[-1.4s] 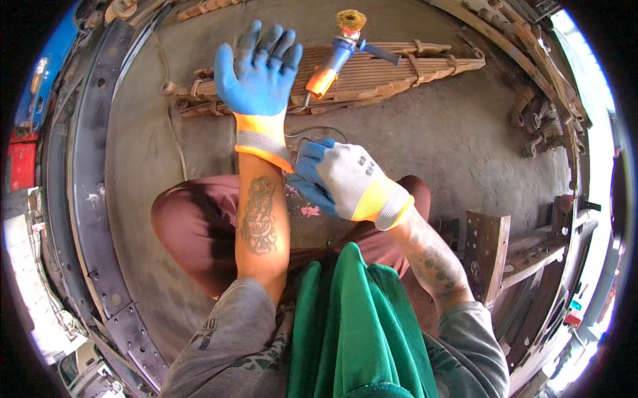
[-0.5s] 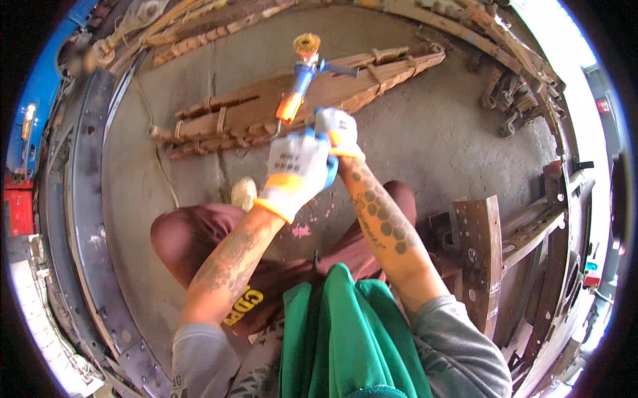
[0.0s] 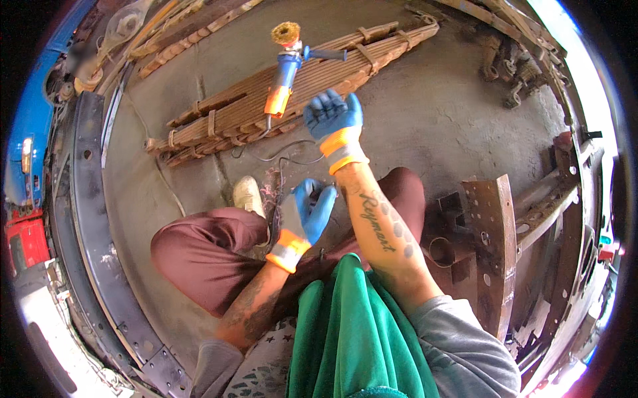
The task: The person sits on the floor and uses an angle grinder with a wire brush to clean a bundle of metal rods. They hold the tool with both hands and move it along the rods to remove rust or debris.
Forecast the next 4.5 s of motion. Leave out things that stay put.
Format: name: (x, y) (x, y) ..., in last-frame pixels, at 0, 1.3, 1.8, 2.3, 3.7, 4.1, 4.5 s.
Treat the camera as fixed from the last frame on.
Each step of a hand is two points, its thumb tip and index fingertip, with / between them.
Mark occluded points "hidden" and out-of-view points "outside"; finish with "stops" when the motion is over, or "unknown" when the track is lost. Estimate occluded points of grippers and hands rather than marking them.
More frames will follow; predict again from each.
blue and orange angle grinder with wire brush: (286, 73) (310, 97) (361, 126) (346, 92) (280, 73) (273, 83) (309, 58)
left hand: (336, 191)/(332, 196) (304, 144)/(283, 136) (335, 208)/(360, 196) (307, 154)/(314, 127) (252, 103)/(244, 111) (253, 122)/(243, 130) (284, 96)/(275, 107)
right hand: (354, 89)/(335, 94) (299, 118)/(282, 121) (360, 145)/(345, 141) (333, 119)/(342, 111) (293, 99)/(302, 90) (293, 103)/(301, 94) (329, 80)/(334, 73)

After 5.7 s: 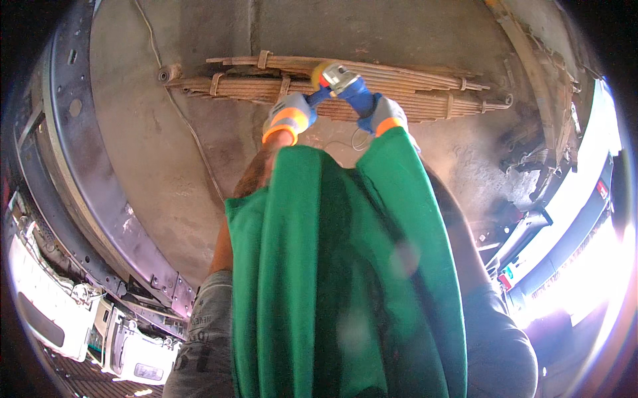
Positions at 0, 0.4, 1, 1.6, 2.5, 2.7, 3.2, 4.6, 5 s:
blue and orange angle grinder with wire brush: (356, 95) (297, 87) (315, 81) (310, 86) (364, 86) (390, 95) (391, 98) (397, 102) (365, 100)
left hand: (310, 107)/(301, 106) (259, 107)/(251, 105) (276, 95)/(264, 97) (270, 103)/(260, 100) (323, 90)/(311, 90) (355, 100)/(343, 98) (353, 101)/(341, 100) (365, 112)/(350, 106) (331, 117)/(313, 117)
right hand: (357, 119)/(366, 106) (309, 112)/(316, 97) (324, 110)/(334, 95) (320, 113)/(328, 97) (371, 114)/(380, 102) (394, 123)/(403, 111) (394, 125)/(403, 112) (401, 129)/(408, 117) (377, 125)/(381, 111)

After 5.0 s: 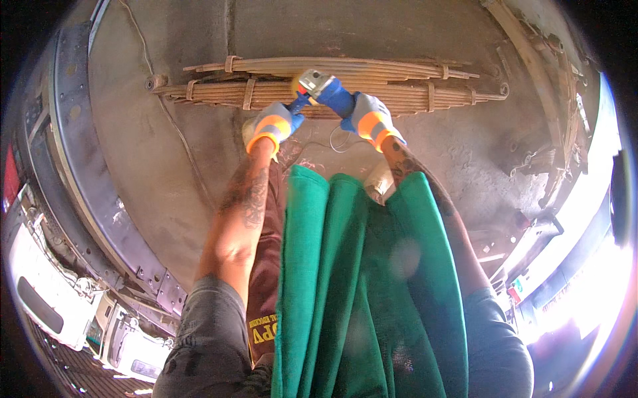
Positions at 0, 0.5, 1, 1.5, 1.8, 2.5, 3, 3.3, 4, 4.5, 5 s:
blue and orange angle grinder with wire brush: (335, 97) (343, 103) (377, 92) (396, 96) (364, 90) (375, 95) (361, 103) (353, 99) (402, 90) (389, 100) (409, 98)
left hand: (301, 116)/(285, 118) (308, 115)/(294, 121) (338, 103)/(325, 104) (356, 105)/(342, 103) (326, 101)/(314, 101) (336, 102)/(321, 103) (326, 112)/(310, 110) (317, 114)/(305, 114) (366, 100)/(351, 99) (358, 107)/(343, 108) (375, 113)/(360, 111)
right hand: (346, 121)/(353, 107) (351, 129)/(360, 113) (384, 118)/(391, 105) (402, 123)/(411, 111) (376, 115)/(384, 102) (382, 122)/(389, 110) (363, 128)/(374, 115) (359, 125)/(368, 112) (412, 116)/(418, 103) (402, 123)/(407, 111) (424, 123)/(427, 109)

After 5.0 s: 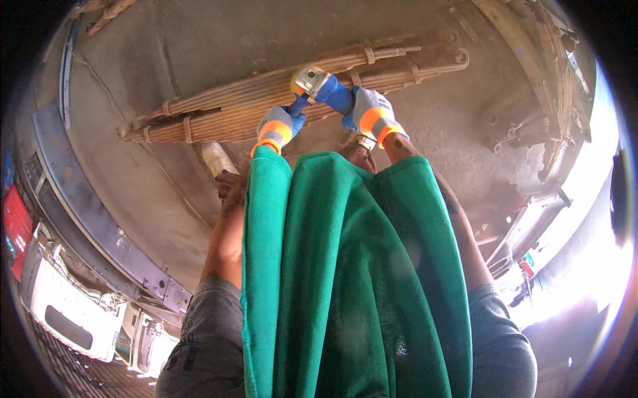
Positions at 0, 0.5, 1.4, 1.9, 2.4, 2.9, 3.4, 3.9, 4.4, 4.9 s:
blue and orange angle grinder with wire brush: (334, 94) (350, 89) (331, 89) (365, 88) (370, 75) (314, 92) (265, 111) (289, 108) (290, 105) (294, 110)
left hand: (303, 118)/(291, 118) (320, 113)/(308, 115) (299, 113)/(288, 116) (329, 105)/(315, 102) (329, 87)/(314, 85) (281, 108)/(267, 112) (236, 132)/(225, 134) (255, 120)/(243, 128) (249, 118)/(240, 118) (252, 115)/(243, 111)
right hand: (350, 119)/(355, 101) (365, 113)/(370, 95) (348, 113)/(353, 96) (376, 116)/(383, 101) (376, 104)/(385, 91) (323, 119)/(332, 102) (272, 134)/(281, 117) (294, 134)/(304, 116) (289, 131)/(301, 114) (290, 133)/(305, 121)

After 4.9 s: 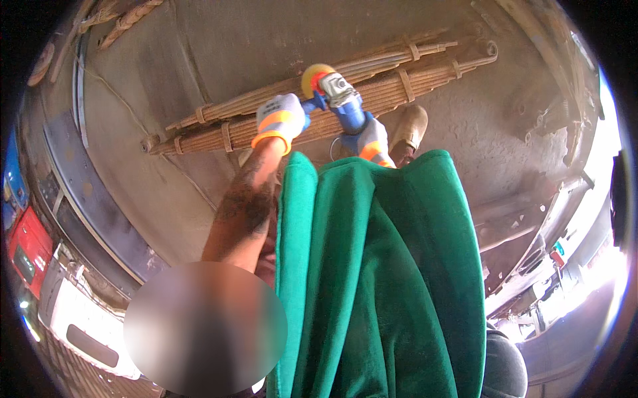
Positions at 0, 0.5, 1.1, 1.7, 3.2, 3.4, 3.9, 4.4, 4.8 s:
blue and orange angle grinder with wire brush: (347, 109) (308, 124) (337, 105) (351, 111) (336, 133) (382, 117) (359, 97) (358, 93) (374, 102)
left hand: (304, 115)/(292, 111) (270, 122)/(256, 121) (288, 107)/(282, 99) (304, 113)/(296, 106) (323, 313)/(329, 272) (336, 320)/(356, 307) (320, 310)/(319, 296) (340, 337)/(344, 328) (335, 341)/(338, 331)
right hand: (343, 134)/(356, 121) (302, 149)/(315, 135) (326, 123)/(338, 112) (339, 128)/(349, 117) (314, 129)/(323, 118) (351, 129)/(364, 115) (340, 121)/(351, 104) (340, 121)/(350, 105) (353, 132)/(365, 106)

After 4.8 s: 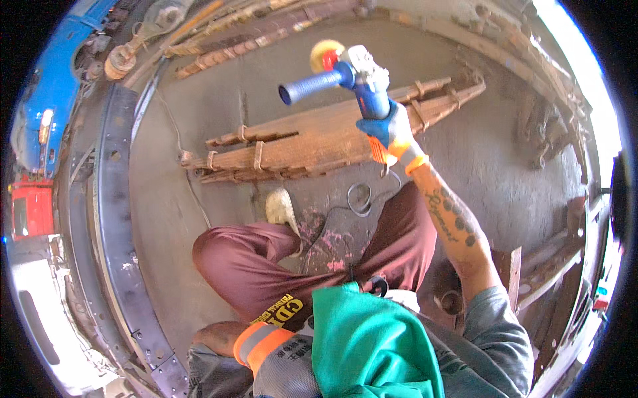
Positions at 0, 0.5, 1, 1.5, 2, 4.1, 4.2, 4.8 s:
blue and orange angle grinder with wire brush: (371, 96) (381, 123) (391, 126) (356, 80) (365, 69) (342, 155) (343, 152) (320, 149)
left hand: (338, 395)/(347, 381) outside outside/(375, 364) (341, 316)/(349, 316) (340, 339)/(346, 335) (307, 145)/(303, 141) (308, 143)/(303, 138) (293, 143)/(282, 142)
right hand: (358, 123)/(367, 108) (348, 98)/(356, 83) (364, 94)/(371, 80) (345, 105)/(354, 92) (352, 95)/(361, 86) (333, 174)/(347, 166) (334, 172)/(347, 164) (320, 168)/(331, 160)

